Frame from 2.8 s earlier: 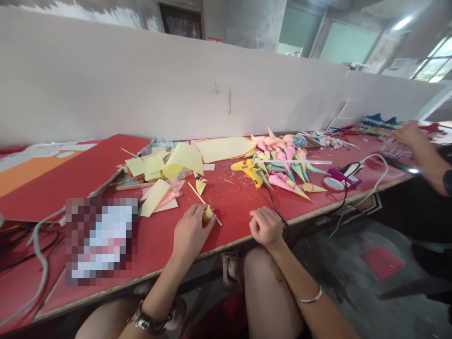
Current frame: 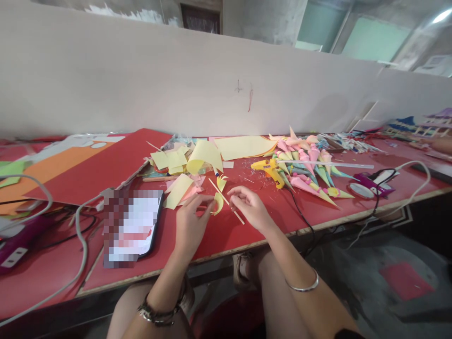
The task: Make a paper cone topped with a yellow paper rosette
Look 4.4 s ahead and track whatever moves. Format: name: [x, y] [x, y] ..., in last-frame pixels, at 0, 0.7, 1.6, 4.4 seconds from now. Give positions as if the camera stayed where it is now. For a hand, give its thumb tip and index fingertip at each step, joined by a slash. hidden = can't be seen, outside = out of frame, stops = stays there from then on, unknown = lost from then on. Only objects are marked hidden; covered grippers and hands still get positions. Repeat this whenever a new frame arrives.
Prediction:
curled yellow fringed paper strip: [218, 202] [218, 202] [222, 212] [225, 197]
left hand: [213, 203]/[215, 203] [217, 201]/[215, 202] [225, 204]/[222, 195] [211, 190]/[212, 182]
right hand: [231, 198]/[228, 197] [234, 197]/[235, 188] [226, 212]/[227, 203] [239, 186]/[235, 175]

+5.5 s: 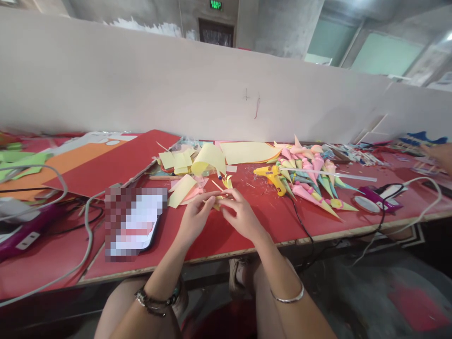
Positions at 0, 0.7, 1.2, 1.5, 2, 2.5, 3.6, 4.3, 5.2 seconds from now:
curled yellow fringed paper strip: [218, 202] [215, 213] [210, 211] [212, 210] [220, 199] [220, 198] [218, 199] [219, 198] [219, 202]
left hand: [215, 196]/[220, 193] [212, 196]/[219, 180] [202, 194]/[212, 179] [206, 194]/[216, 179] [223, 201]/[221, 191] [219, 201]/[214, 198] [214, 204]/[215, 207] stops
right hand: [224, 208]/[212, 203] [218, 212]/[214, 206] [212, 216]/[208, 214] [211, 214]/[205, 212] [226, 200]/[220, 198] [231, 197]/[225, 196] [224, 207]/[221, 196] [232, 204]/[222, 198] [274, 182]/[275, 178]

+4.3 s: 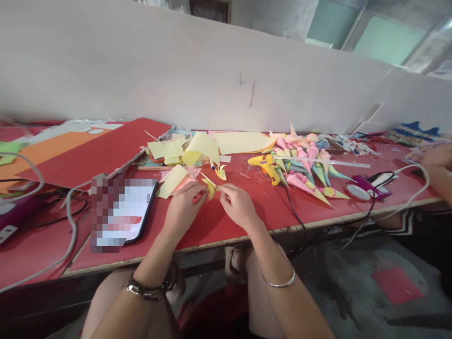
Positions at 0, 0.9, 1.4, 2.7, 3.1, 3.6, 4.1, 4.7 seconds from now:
curled yellow fringed paper strip: [210, 188] [210, 192] [205, 191] [215, 195] stops
yellow hot glue gun: [265, 164] [262, 162] [249, 136] [243, 148] [243, 143] [245, 142] [242, 146] [242, 146]
right hand: [223, 195]/[213, 188] [268, 172]/[269, 168] [248, 150]/[249, 147] [240, 160]/[244, 156] [241, 157]/[246, 153] [242, 155]/[248, 151] [240, 160]/[245, 154] [240, 160]/[245, 154]

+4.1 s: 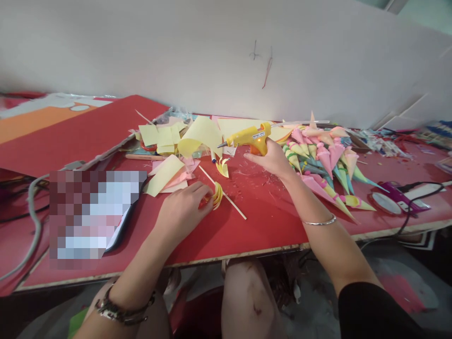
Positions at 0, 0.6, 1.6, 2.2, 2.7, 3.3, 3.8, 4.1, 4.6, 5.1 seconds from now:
curled yellow fringed paper strip: [218, 195] [217, 194] [208, 194] [203, 201] [203, 201] [204, 200] [205, 185] [210, 190] stops
yellow hot glue gun: [251, 137] [250, 138] [235, 163] [242, 152] [244, 149] [243, 150] [243, 152] [239, 165] stops
left hand: [209, 198]/[206, 201] [207, 197]/[209, 196] [201, 194]/[208, 196] [191, 189]/[199, 187] [134, 184]/[142, 174] [208, 203]/[201, 202] [195, 196]/[199, 197] [195, 197]/[202, 200] stops
right hand: [247, 155]/[253, 148] [247, 156]/[253, 148] [243, 176]/[242, 170] [245, 167]/[246, 160] [246, 164]/[245, 156] [247, 166]/[246, 157] [247, 168]/[248, 161] [249, 178]/[249, 171] stops

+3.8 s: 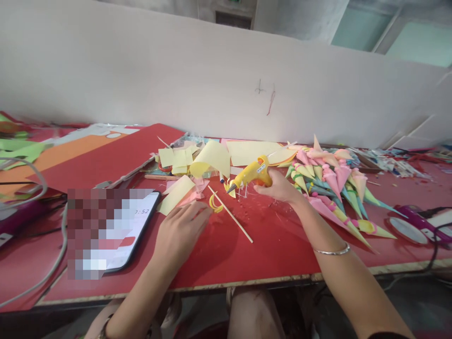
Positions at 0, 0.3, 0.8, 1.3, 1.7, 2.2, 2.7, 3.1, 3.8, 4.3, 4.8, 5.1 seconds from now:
curled yellow fringed paper strip: [215, 204] [220, 209] [221, 210] [221, 211] [220, 212] [219, 211] [218, 212] [218, 213] [217, 204] [218, 216] stops
yellow hot glue gun: [251, 173] [247, 185] [248, 186] [247, 186] [247, 185] [247, 183] [246, 182] [247, 182] [274, 165] [274, 167] [277, 171] [277, 171]
right hand: [255, 188]/[257, 181] [257, 198]/[257, 191] [259, 199]/[258, 192] [258, 199]/[257, 193] [258, 199]/[259, 193] [259, 197]/[258, 191] [259, 196]/[260, 191] [259, 195]/[259, 189] [277, 173]/[276, 170] [278, 176]/[281, 173] [243, 183]/[234, 176] [237, 187]/[231, 186]

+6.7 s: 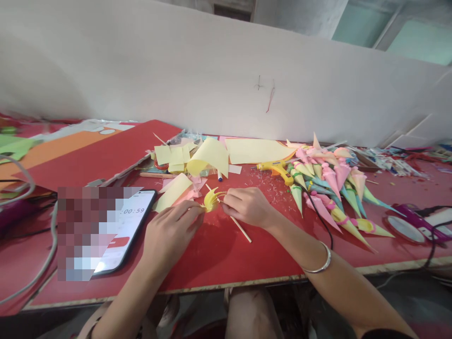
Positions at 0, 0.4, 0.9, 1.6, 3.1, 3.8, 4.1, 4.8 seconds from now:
curled yellow fringed paper strip: [210, 202] [211, 207] [206, 217] [211, 214] [214, 210] [213, 213] [212, 209] [215, 215]
curled yellow fringed paper strip: [215, 195] [214, 198] [213, 209] [215, 210] [215, 204] [211, 207] [209, 204] [211, 209]
left hand: [199, 213]/[201, 215] [198, 214]/[200, 216] [196, 219]/[200, 216] [206, 214]/[205, 214] [204, 216]/[208, 215] [206, 219]/[205, 227] [199, 220]/[204, 226] [204, 223]/[205, 231]
right hand: [223, 203]/[228, 208] [226, 205]/[227, 211] [222, 220]/[229, 222] [220, 214]/[222, 217] [224, 215]/[225, 212] [223, 216]/[226, 220] [222, 217]/[224, 220] [219, 219]/[217, 220]

